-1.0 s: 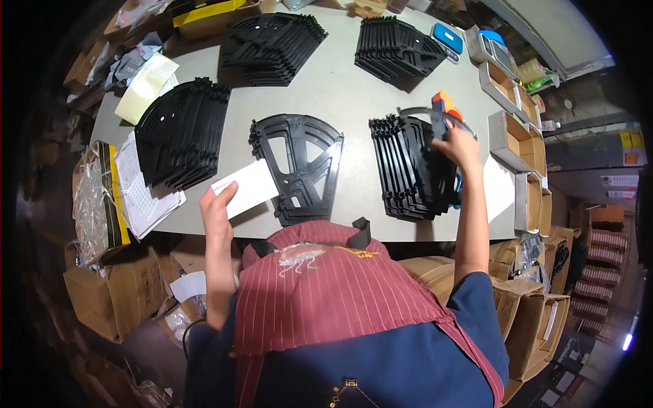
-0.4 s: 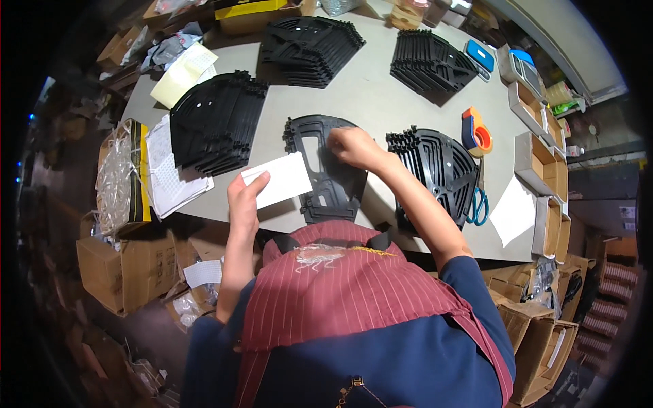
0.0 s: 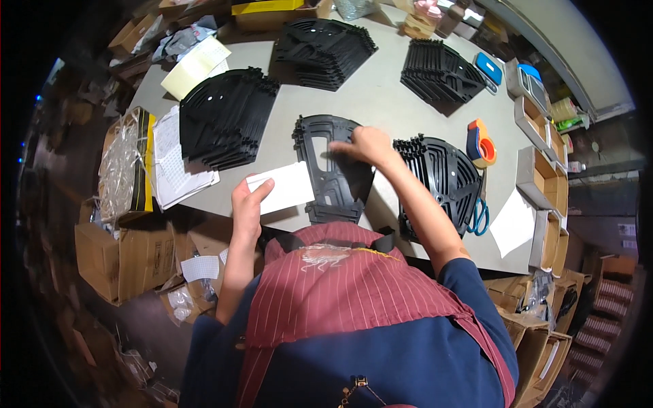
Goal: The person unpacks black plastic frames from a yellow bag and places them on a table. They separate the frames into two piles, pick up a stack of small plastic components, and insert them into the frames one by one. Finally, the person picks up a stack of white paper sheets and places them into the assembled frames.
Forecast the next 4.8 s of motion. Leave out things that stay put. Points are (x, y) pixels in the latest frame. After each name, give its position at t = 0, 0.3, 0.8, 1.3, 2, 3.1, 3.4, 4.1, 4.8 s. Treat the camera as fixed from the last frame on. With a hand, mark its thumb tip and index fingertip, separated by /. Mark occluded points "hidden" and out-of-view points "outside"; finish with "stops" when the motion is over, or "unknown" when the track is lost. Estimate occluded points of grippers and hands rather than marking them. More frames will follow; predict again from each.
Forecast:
white sticker sheet: (281, 188) (289, 173) (331, 181) (317, 194) (286, 180) (264, 169) (248, 186) (239, 166) (346, 160)
black plastic fan-shaped frame: (338, 166) (376, 150) (444, 187) (450, 182) (450, 182) hidden hidden hidden hidden
black plastic fan-shaped frame: hidden (336, 163) (336, 163) (336, 163) (336, 171) (450, 180) (450, 180) (450, 180) hidden
black plastic fan-shaped frame: hidden hidden hidden hidden hidden (331, 178) (338, 168) (468, 170) (462, 182)
left hand: (269, 180)/(269, 177) (276, 167)/(275, 164) (323, 171)/(322, 167) (310, 182)/(310, 179) (275, 173)/(276, 169) (248, 166)/(248, 159) (234, 184)/(234, 177) (224, 165)/(224, 157) (329, 172)/(341, 162)
right hand: (333, 153)/(358, 151) (381, 137)/(397, 144) (442, 175)/(457, 175) (353, 181)/(347, 176) (330, 157)/(353, 159) (336, 163)/(332, 155) (338, 147)/(354, 141) (470, 153)/(483, 157) (391, 161)/(372, 158)

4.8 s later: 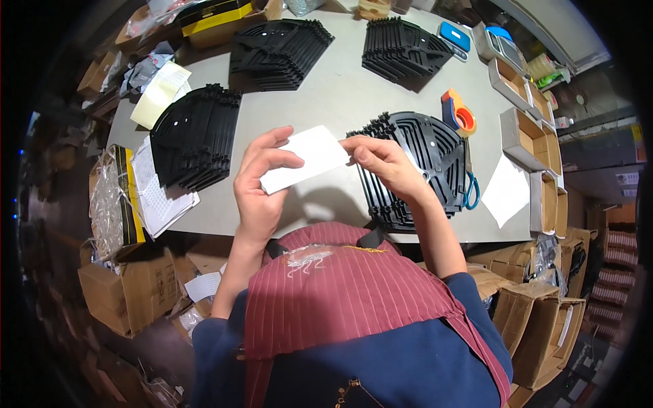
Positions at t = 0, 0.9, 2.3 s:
white sticker sheet: (306, 159) (337, 164) (336, 194)
left hand: (292, 175)/(299, 163) (316, 206)/(306, 132) (324, 191)/(320, 162)
right hand: (352, 152)/(336, 151) (375, 150)/(369, 141) (373, 162)/(378, 143)

